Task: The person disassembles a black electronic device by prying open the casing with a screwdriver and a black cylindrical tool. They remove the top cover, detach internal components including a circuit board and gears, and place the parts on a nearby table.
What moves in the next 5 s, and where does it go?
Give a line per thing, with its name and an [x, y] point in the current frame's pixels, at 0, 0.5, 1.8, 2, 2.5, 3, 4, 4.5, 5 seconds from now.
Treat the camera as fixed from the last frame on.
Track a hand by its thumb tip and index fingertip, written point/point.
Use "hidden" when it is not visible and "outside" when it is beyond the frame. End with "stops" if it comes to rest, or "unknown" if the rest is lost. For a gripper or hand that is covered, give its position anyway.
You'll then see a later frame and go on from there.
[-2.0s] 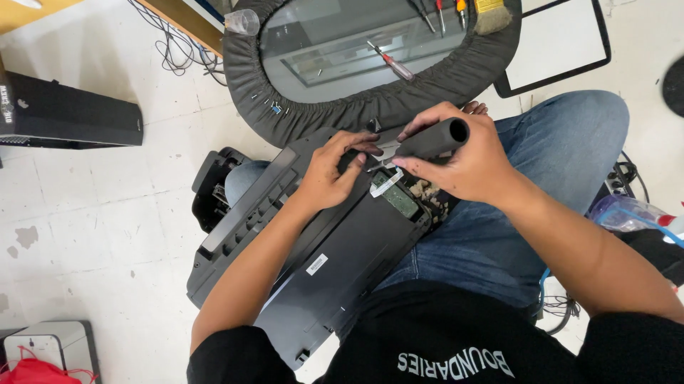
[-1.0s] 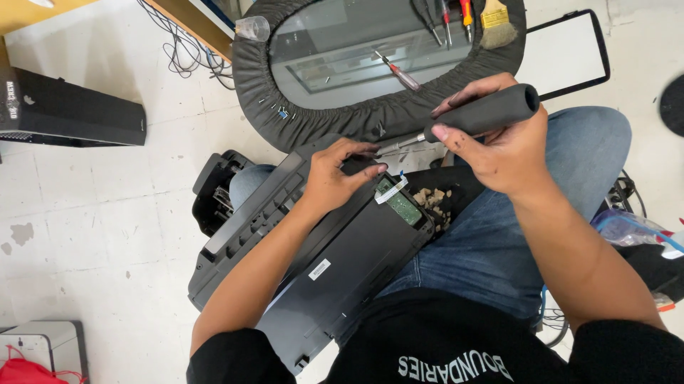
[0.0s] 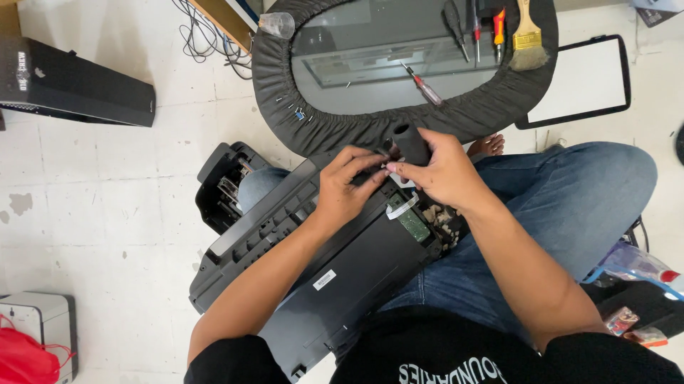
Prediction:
black electric screwdriver: [410, 147] [363, 87] [360, 81] [357, 81] [352, 80] [358, 89] [383, 20] outside outside
small screwdriver with clear red handle: [423, 86] [423, 86] [423, 86] [423, 86] [423, 86] [423, 86] [423, 86] [438, 72] [447, 83]
left hand: [386, 169]/[385, 157] [399, 187]/[392, 175] [372, 192]/[365, 182] [372, 193]/[365, 184] [373, 194]/[367, 185] [375, 194]/[368, 185] [384, 201]/[377, 190] [404, 205]/[399, 195] [426, 207]/[421, 197]
right hand: [395, 166]/[397, 160] [355, 94]/[352, 79] [352, 92]/[344, 78] [350, 92]/[348, 80] [350, 93]/[348, 79] [354, 91]/[348, 84] outside/[366, 5] outside outside

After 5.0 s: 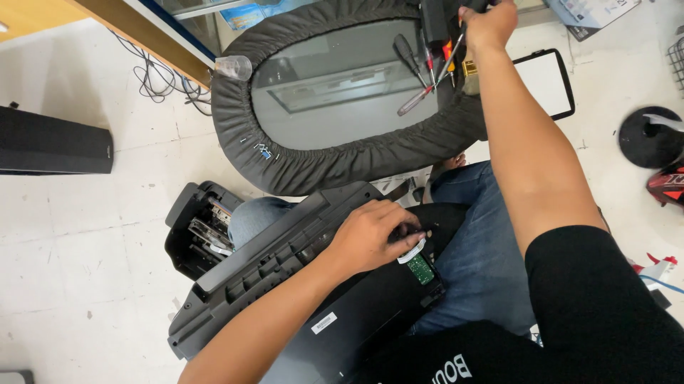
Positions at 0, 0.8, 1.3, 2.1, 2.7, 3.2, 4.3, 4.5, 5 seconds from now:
black electric screwdriver: [470, 15] [472, 56] stops
black plastic scanner cover: [321, 304] [321, 304] [321, 293] [319, 300] [318, 314] [306, 331] [340, 294] [312, 241] [331, 190]
small screwdriver with clear red handle: [417, 99] [435, 92] stops
left hand: [419, 236]/[412, 227] [350, 145]/[344, 133] [208, 287]/[195, 275] [209, 327]/[176, 287] [219, 346]/[171, 304] [190, 354]/[78, 335] [3, 281]/outside [63, 236]/[88, 179] [154, 185]/[185, 168]
right hand: [466, 9]/[485, 1] [424, 179]/[429, 178] [397, 209]/[410, 196] [406, 220]/[414, 194] [417, 219]/[421, 197] [471, 214]/[459, 176] [434, 268]/[482, 253] [447, 287]/[463, 246] [482, 206]/[470, 173]

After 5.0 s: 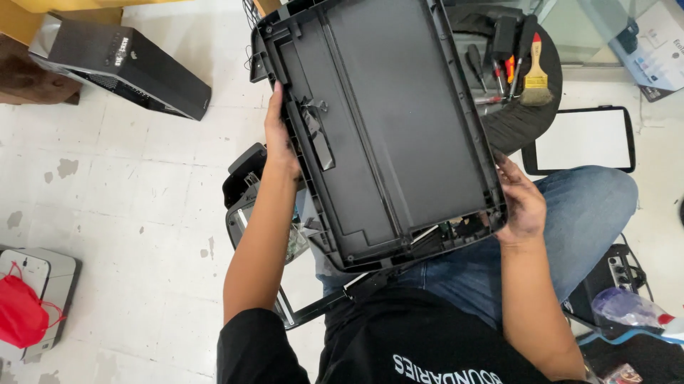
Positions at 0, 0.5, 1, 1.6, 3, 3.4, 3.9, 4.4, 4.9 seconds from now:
black plastic scanner cover: [385, 128] [399, 121] [470, 120] [457, 138] [466, 128] [454, 113] [447, 91] [451, 80] [429, 91]
scanner sensor bar with white gears: [411, 245] [411, 245] [411, 245] [371, 239] [355, 199] [362, 190] [365, 177] [367, 178] [383, 186]
left hand: [273, 84]/[291, 88] [303, 101]/[310, 93] [379, 263]/[372, 234] [372, 261]/[365, 249] [340, 198]/[375, 186] [337, 189]/[378, 182] [342, 179]/[383, 173] [341, 176]/[402, 172] [357, 198]/[405, 186]
right hand: [504, 184]/[498, 154] [503, 170]/[498, 168] [518, 161]/[527, 165] [512, 164]/[515, 165] [519, 181]/[521, 170] [501, 157]/[514, 154] [483, 134]/[496, 127] [475, 140]/[498, 135] [400, 215]/[396, 212]

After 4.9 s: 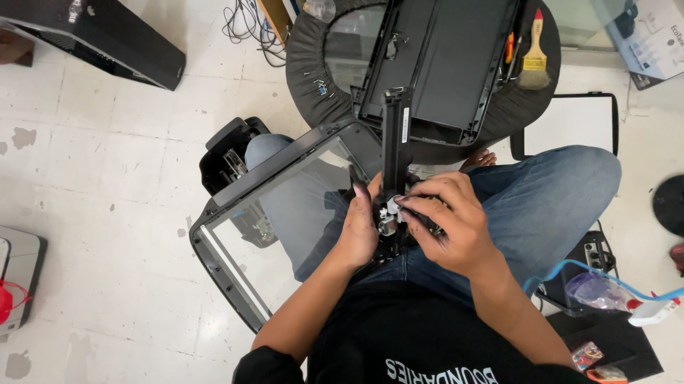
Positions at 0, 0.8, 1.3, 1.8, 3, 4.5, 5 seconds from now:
scanner sensor bar with white gears: [393, 176] [389, 176] [388, 180] [392, 178] [407, 173] [385, 155] [371, 157]
left hand: [354, 184]/[405, 172] [343, 180]/[395, 168] [346, 185]/[395, 160] [347, 184]/[405, 165] [353, 183]/[433, 167] [334, 147]/[399, 129] [321, 173]/[384, 125]
right hand: [402, 205]/[398, 202] [406, 222]/[412, 204] [405, 218]/[415, 205] [404, 227]/[406, 202] [411, 205]/[412, 201] [389, 266]/[417, 231] [380, 262]/[394, 234]

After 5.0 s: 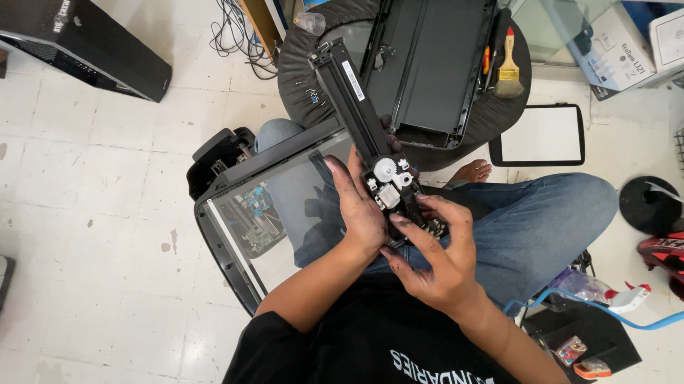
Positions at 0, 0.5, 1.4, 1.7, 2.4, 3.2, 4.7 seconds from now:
scanner sensor bar with white gears: [372, 147] [368, 151] [366, 154] [365, 156] [366, 156] [364, 157] [391, 163]
left hand: [325, 165]/[381, 122] [320, 170]/[372, 124] [321, 178]/[366, 134] [320, 181]/[370, 136] [321, 182]/[373, 137] [318, 180]/[371, 140] [354, 213]/[416, 159]
right hand: [384, 244]/[396, 215] [383, 254]/[399, 212] [388, 256]/[399, 213] [383, 266]/[389, 226] [385, 272]/[388, 232] [383, 268]/[394, 212] [403, 202]/[411, 190]

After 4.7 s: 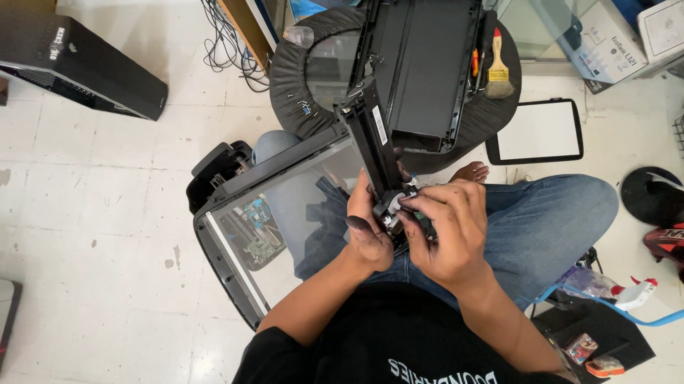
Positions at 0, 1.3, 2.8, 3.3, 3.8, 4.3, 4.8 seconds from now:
scanner sensor bar with white gears: [381, 171] [360, 165] [359, 169] [360, 169] [372, 165] [377, 164] [377, 168]
left hand: [345, 222]/[406, 166] [310, 198]/[374, 155] [315, 204]/[375, 151] [311, 201]/[369, 154] [314, 193]/[390, 161] [322, 186]/[393, 158] [324, 184]/[392, 161]
right hand: [395, 209]/[402, 197] [401, 246]/[400, 224] [388, 269]/[391, 229] [384, 280]/[384, 239] [421, 211]/[421, 201] [419, 201]/[418, 198] [418, 204]/[416, 198]

